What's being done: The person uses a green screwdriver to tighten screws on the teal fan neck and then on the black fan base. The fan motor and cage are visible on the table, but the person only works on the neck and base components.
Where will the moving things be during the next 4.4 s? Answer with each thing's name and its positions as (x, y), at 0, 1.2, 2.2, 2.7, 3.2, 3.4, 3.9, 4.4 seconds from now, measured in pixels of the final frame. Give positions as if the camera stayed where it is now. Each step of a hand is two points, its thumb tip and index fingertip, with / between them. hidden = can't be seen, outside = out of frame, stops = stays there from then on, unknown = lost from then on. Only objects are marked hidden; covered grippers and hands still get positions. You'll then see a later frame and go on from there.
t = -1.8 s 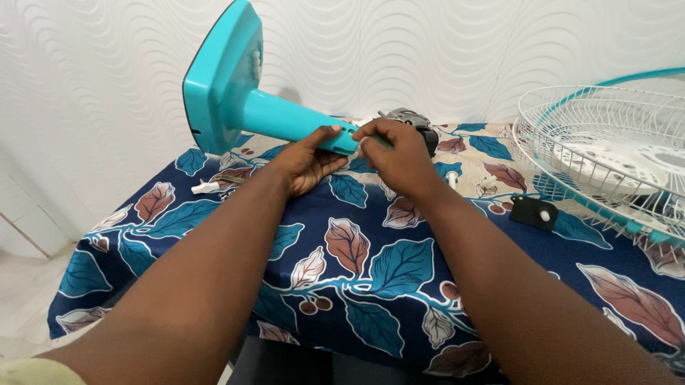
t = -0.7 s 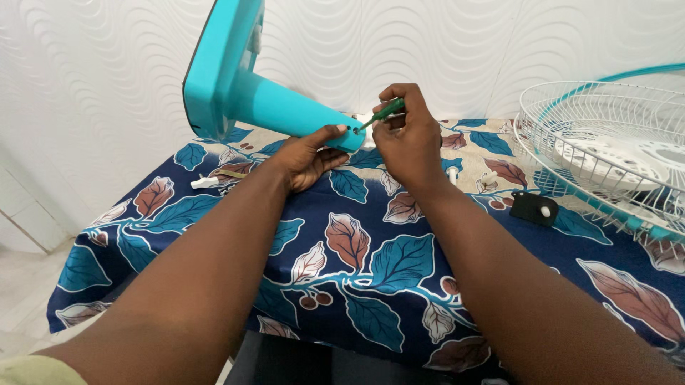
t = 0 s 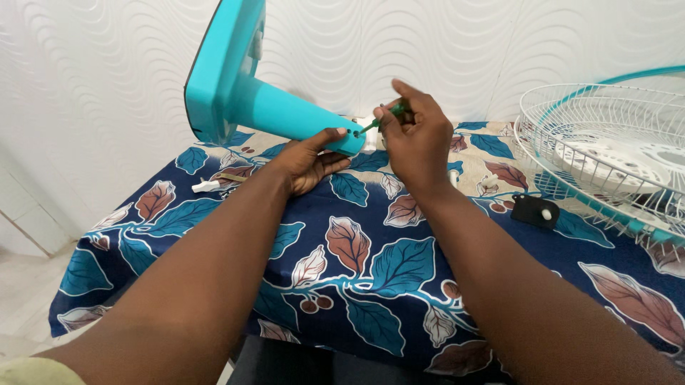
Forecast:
green screwdriver: (384, 118) (382, 112) (371, 149) (373, 146) (389, 131) (389, 128) (387, 127) (355, 168)
right hand: (379, 110)/(393, 85) (382, 111)/(382, 90) (354, 157)/(361, 125) (357, 150)/(361, 131) (386, 99)/(396, 113) (380, 103)/(394, 111) (373, 115)/(381, 102) (339, 173)/(342, 166)

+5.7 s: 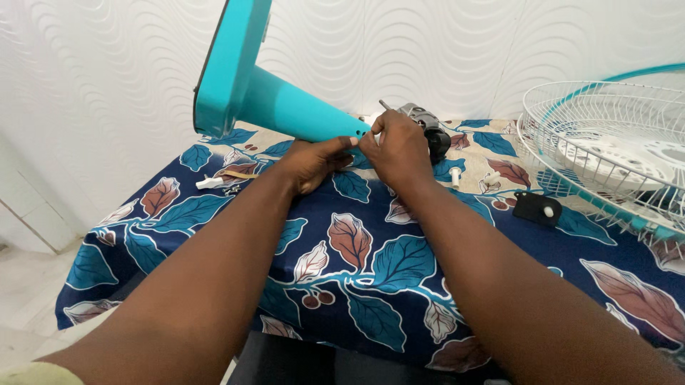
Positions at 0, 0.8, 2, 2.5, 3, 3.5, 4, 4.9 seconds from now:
teal fan stand with black underside: (257, 82) (249, 86) (269, 89) (269, 100) stops
fan motor with white bracket: (417, 127) (417, 127) (408, 123) (409, 123) (407, 123) (399, 125) stops
left hand: (352, 140)/(352, 132) (348, 137)/(346, 130) (343, 101)/(343, 120) (355, 138)/(346, 152) (348, 156)/(330, 146) (284, 139)/(270, 143) (199, 153)/(185, 150) (190, 166)/(174, 177)
right hand: (365, 135)/(378, 131) (371, 138)/(376, 138) (369, 146)/(382, 128) (377, 127)/(386, 117) (376, 130)/(384, 119) (367, 143)/(379, 137) (369, 147)/(381, 140) (372, 147)/(380, 144)

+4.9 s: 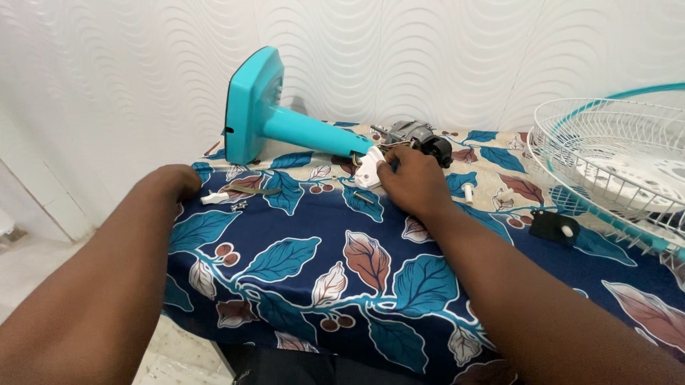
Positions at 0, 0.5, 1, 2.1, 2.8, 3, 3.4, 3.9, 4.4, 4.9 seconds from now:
teal fan stand with black underside: (277, 117) (277, 117) (277, 117) (279, 115) (281, 116) (278, 115) (269, 105) (286, 90) (345, 79) (363, 95)
fan motor with white bracket: (412, 141) (411, 142) (415, 141) (423, 137) stops
left hand: (197, 177)/(181, 188) (197, 127)/(178, 137) (307, 112)/(294, 88) (347, 144)/(337, 148) (314, 120)/(278, 130) (307, 120)/(266, 134) (296, 113)/(264, 131) (327, 120)/(306, 107) (349, 150)/(349, 136) (322, 164)/(320, 147)
right hand: (380, 164)/(388, 161) (379, 165)/(387, 169) (385, 158)/(396, 167) (393, 149)/(405, 161) (397, 158)/(408, 169) (397, 158)/(409, 167) (399, 153)/(411, 165) (397, 152)/(406, 157) (393, 128)/(382, 150) (376, 146)/(369, 144)

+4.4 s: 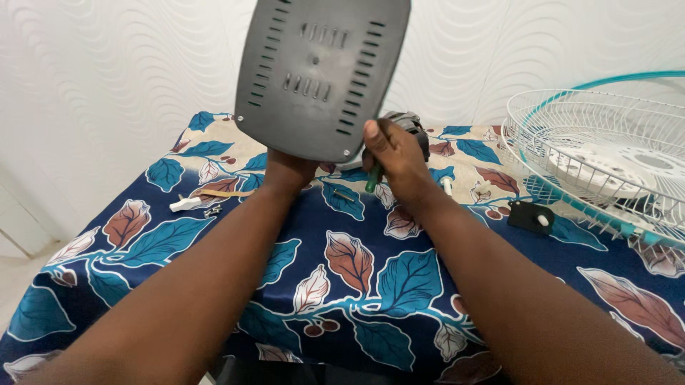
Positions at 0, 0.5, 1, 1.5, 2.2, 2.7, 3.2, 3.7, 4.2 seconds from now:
teal fan stand with black underside: (316, 70) (336, 86) (329, 99) (326, 116) (324, 122) stops
left hand: (325, 145)/(324, 131) (296, 161)/(293, 144) (243, 106)/(274, 114) (257, 119)/(282, 133) (247, 120)/(285, 129) (246, 119)/(285, 126) (245, 116)/(287, 127) (246, 113)/(288, 126) (271, 117)/(285, 136)
right hand: (370, 122)/(359, 145) (352, 142)/(345, 140) (352, 150)/(346, 150) (370, 142)/(376, 172) (367, 145)/(380, 173) (375, 150)/(381, 169) (375, 147)/(380, 167) (377, 147)/(382, 166) (378, 141)/(393, 171)

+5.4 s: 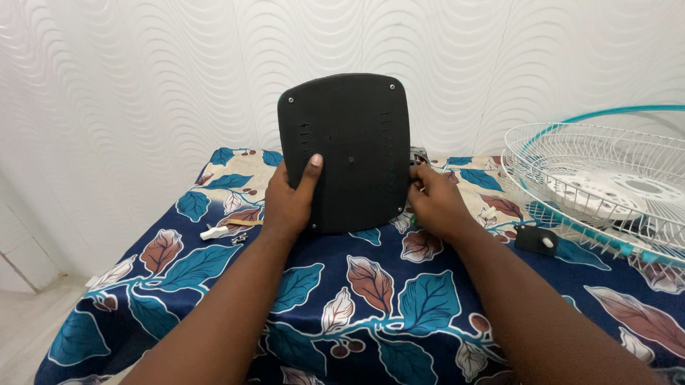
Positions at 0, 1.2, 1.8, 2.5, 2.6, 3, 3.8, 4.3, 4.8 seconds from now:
green screwdriver: (413, 219) (415, 204) (415, 206) (422, 189) (424, 191) (427, 223) (423, 224) stops
left hand: (318, 155)/(315, 158) (316, 158)/(306, 162) (312, 155)/(307, 158) (314, 154)/(308, 163) (314, 154)/(306, 162) (317, 157)/(312, 165) (318, 158)/(315, 173) stops
right hand: (412, 188)/(405, 177) (413, 175)/(425, 174) (415, 191)/(410, 184) (406, 176)/(419, 212) (407, 183)/(417, 213) (417, 225)/(428, 219) (416, 223)/(427, 225) (415, 225)/(424, 226) (412, 227)/(419, 225)

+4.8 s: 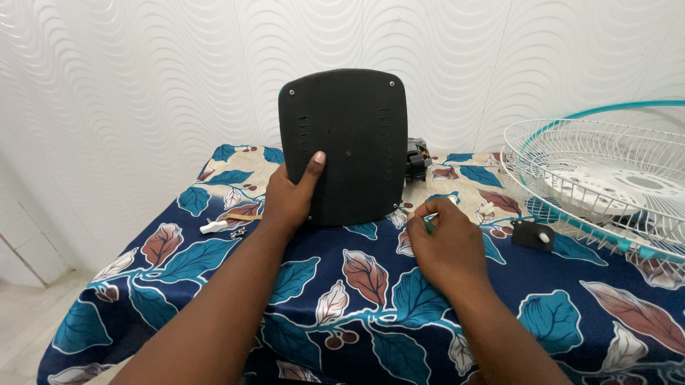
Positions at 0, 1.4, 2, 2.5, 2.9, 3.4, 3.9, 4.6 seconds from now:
green screwdriver: (424, 221) (424, 221) (424, 219) (423, 218) (423, 220) (414, 211) stops
right hand: (412, 221)/(419, 219) (413, 221)/(419, 219) (419, 217)/(420, 217) (417, 217)/(421, 218) (412, 214)/(423, 223) (409, 217)/(420, 215) (419, 206)/(425, 224) (413, 213)/(421, 197)

